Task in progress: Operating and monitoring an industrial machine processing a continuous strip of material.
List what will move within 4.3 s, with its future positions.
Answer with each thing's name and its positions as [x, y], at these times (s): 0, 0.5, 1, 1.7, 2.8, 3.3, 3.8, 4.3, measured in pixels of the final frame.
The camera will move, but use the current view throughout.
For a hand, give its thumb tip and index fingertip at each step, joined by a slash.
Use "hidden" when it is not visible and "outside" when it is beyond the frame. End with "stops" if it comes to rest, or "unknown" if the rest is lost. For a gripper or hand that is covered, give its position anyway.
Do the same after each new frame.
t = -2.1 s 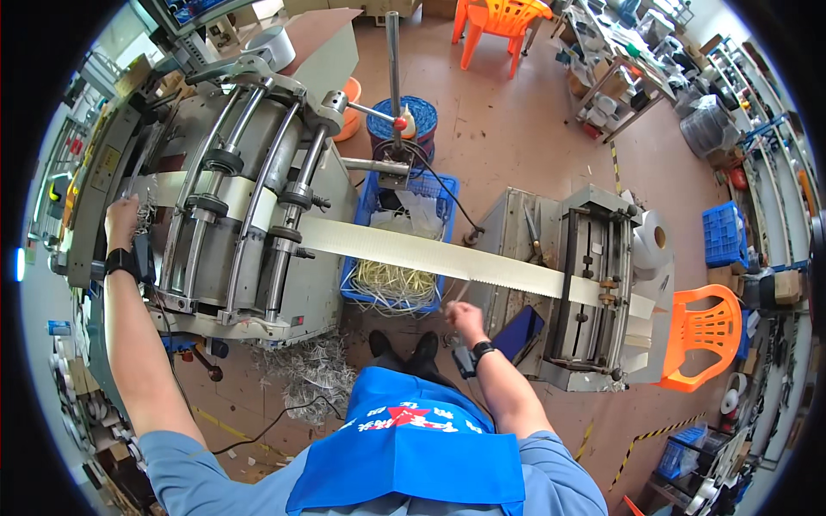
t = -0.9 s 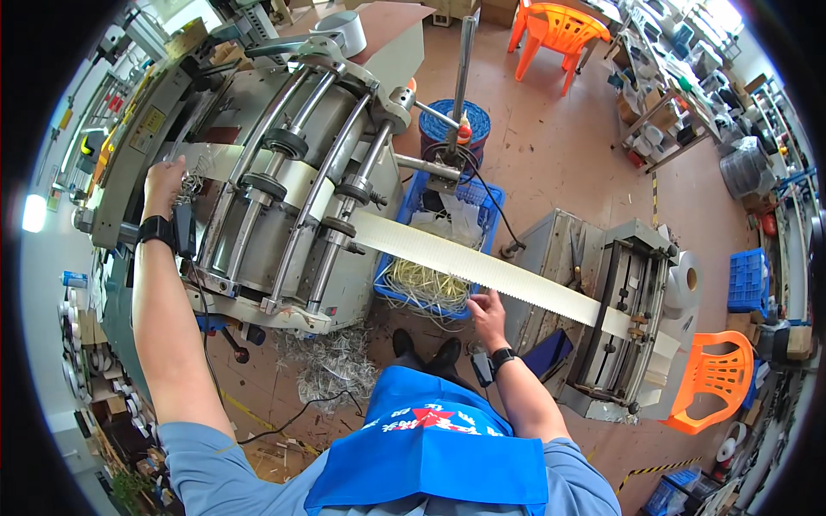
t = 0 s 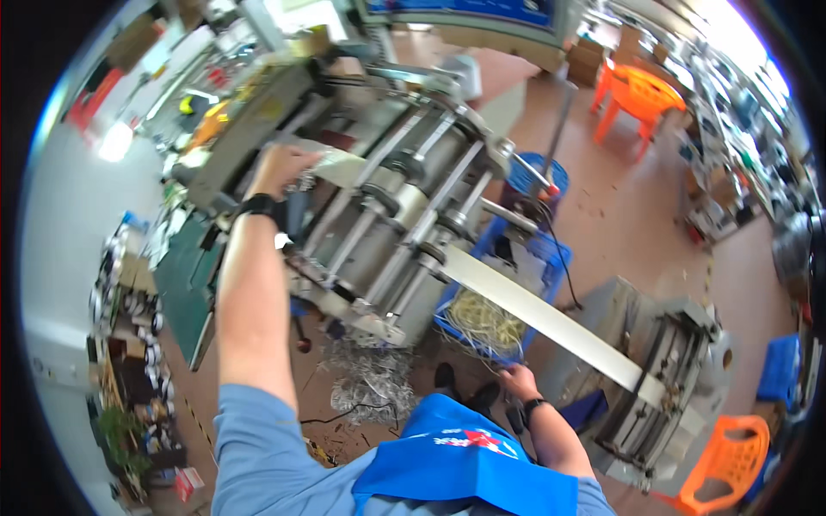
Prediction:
curly clear plastic trim scrap: [305, 182] [299, 180] [284, 182] [277, 233] [276, 240] [281, 237] [285, 235] [290, 213]
left hand: [314, 155]/[305, 165] [287, 175]/[271, 179] [262, 168]/[254, 189] [276, 259]/[253, 244] [252, 329]/[249, 325] [239, 324]/[239, 316] [243, 336]/[236, 343] [272, 218]/[269, 206]
right hand: [501, 372]/[504, 371] [521, 386]/[522, 384] [520, 381]/[522, 379] [510, 371]/[513, 372] [513, 378]/[517, 379] stops

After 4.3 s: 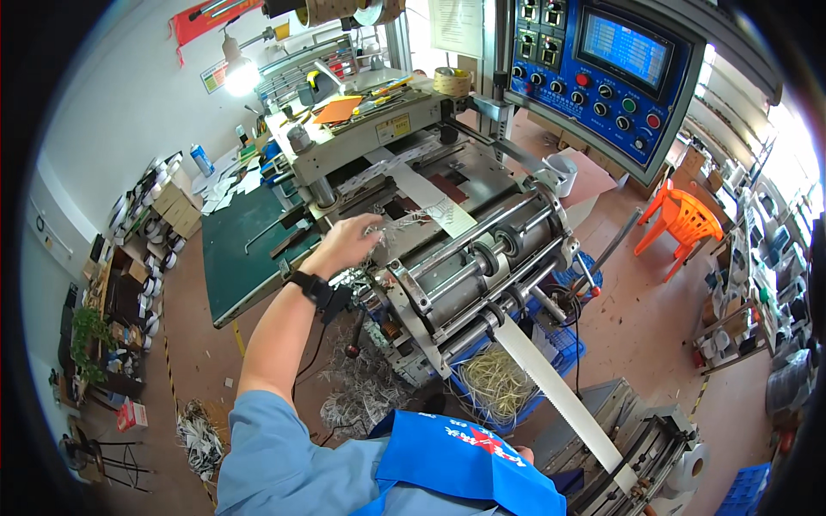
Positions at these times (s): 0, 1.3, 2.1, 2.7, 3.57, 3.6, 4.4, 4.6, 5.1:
curly clear plastic trim scrap: [387, 232] [343, 273] [386, 221] [396, 215] [389, 210] [390, 209] hidden hidden hidden
left hand: [378, 231]/[376, 218] [319, 265]/[325, 283] [318, 289]/[318, 284] [402, 204]/[396, 205] [376, 176]/[371, 204] [378, 175]/[372, 205] [407, 186]/[397, 197] [405, 184]/[394, 187] [396, 181]/[391, 180]
right hand: [506, 448]/[508, 450] [511, 452]/[513, 455] [502, 385]/[499, 386] [544, 427]/[554, 423] [523, 444]/[524, 443] [522, 444]/[523, 444] [577, 499]/[577, 501] [580, 506]/[578, 510] [575, 503]/[575, 509]

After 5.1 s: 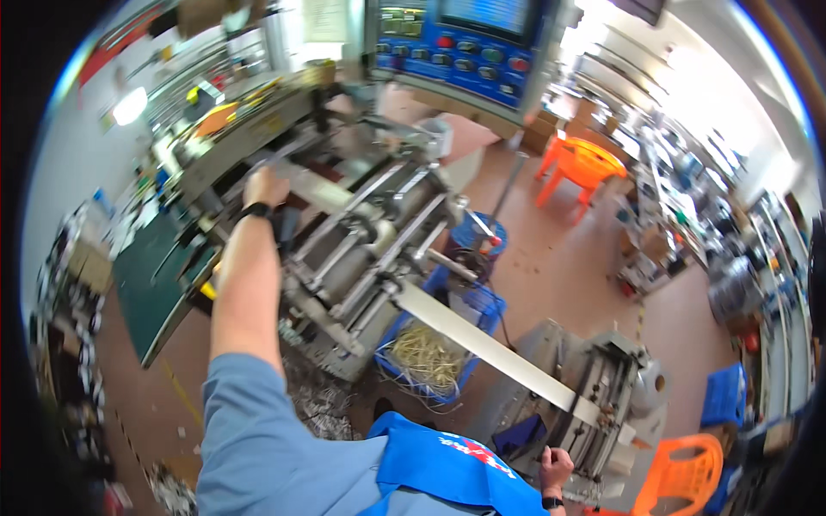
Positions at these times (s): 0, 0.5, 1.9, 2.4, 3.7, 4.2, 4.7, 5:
left hand: [276, 177]/[272, 177] [266, 186]/[257, 184] [282, 175]/[279, 176] [268, 189]/[263, 187] [283, 164]/[276, 168] [294, 161]/[282, 167] [311, 157]/[303, 152] [296, 177]/[290, 177]

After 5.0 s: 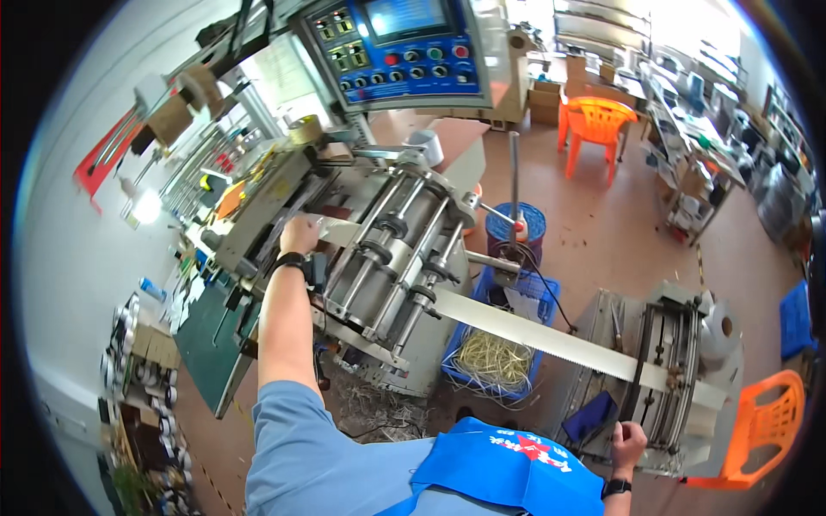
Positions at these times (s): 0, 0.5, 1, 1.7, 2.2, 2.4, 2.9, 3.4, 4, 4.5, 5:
thin cream paper trim strip: hidden hidden hidden hidden hidden [532, 366] [486, 388] [513, 395] hidden hidden hidden
left hand: [315, 225]/[310, 227] [320, 225]/[312, 229] [321, 235]/[313, 237] [293, 224]/[295, 229] [296, 226]/[295, 234] [289, 233]/[290, 242] [293, 230]/[294, 229] [303, 231]/[311, 220] [312, 238]/[319, 234] [283, 244]/[282, 242] [295, 221]/[299, 224]
right hand: [619, 423]/[622, 425] [623, 423]/[625, 427] [624, 423]/[625, 426] [620, 423]/[623, 426] [592, 405]/[591, 406] [540, 371]/[538, 369] [489, 399]/[491, 401] [530, 392]/[532, 387] [632, 420]/[631, 421] [628, 421]/[629, 423] [625, 422]/[626, 422]

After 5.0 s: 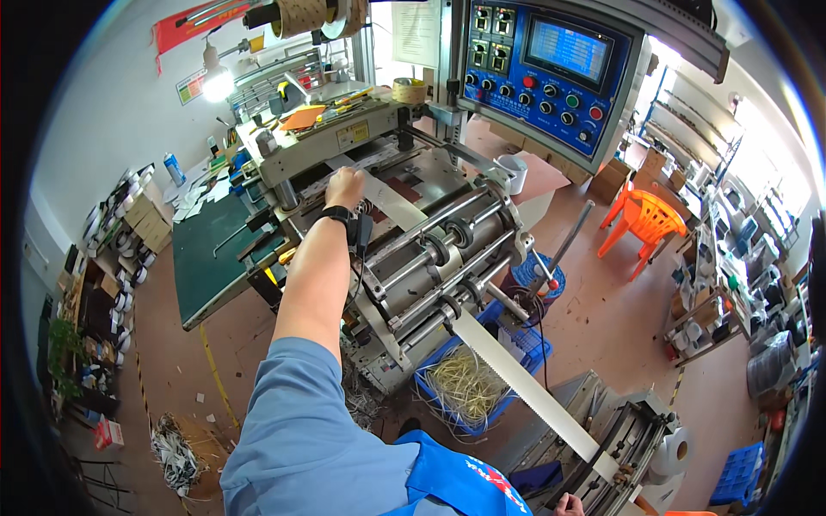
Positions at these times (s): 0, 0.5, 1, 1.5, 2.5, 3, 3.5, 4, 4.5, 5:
curly clear plastic trim scrap: [365, 206] hidden hidden hidden [359, 222] [342, 235] [339, 241] stops
left hand: [358, 175]/[358, 179] [380, 198]/[380, 197] [382, 205]/[378, 201] [363, 203]/[360, 196] [331, 248]/[315, 235] [294, 259]/[296, 253] [290, 321]/[287, 309] [369, 245]/[366, 228] [395, 253]/[388, 234] [394, 257]/[387, 237]
right hand: [568, 494]/[568, 495] [568, 494]/[569, 495] [568, 492]/[571, 494] [575, 494]/[577, 497] stops

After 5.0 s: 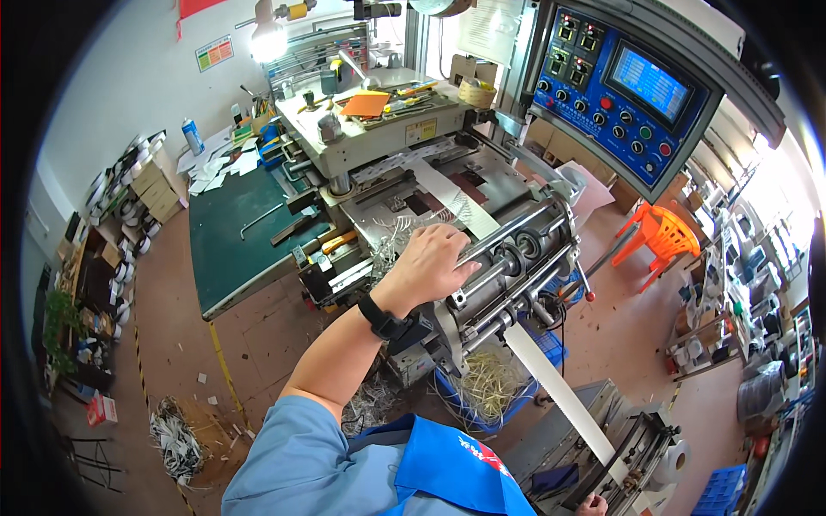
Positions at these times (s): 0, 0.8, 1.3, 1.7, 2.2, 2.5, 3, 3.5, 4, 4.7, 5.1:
curly clear plastic trim scrap: [392, 243] [392, 243] [392, 243] [392, 243] [392, 243] [392, 243] [443, 223] [380, 206] [395, 206] [370, 225] [361, 273]
thin cream paper trim strip: hidden hidden hidden [518, 396] [478, 400] [494, 423] [498, 436] hidden hidden hidden hidden
left hand: [475, 265]/[466, 241] [473, 268]/[467, 245] [475, 275]/[470, 252] [469, 271]/[466, 250] [465, 267]/[458, 250] [462, 261]/[455, 248] [439, 223]/[435, 217] [350, 213]/[352, 210] [381, 220]/[373, 231] [371, 236]/[356, 224] [357, 290]/[352, 268]
right hand: [594, 491]/[596, 495] [591, 495]/[593, 500] [587, 490]/[590, 492] [526, 390]/[523, 388] [467, 406]/[468, 406] [502, 423]/[503, 424] [501, 449]/[500, 449] [510, 439]/[509, 441] [505, 433]/[505, 435] [509, 440]/[508, 442] [507, 444]/[505, 446]

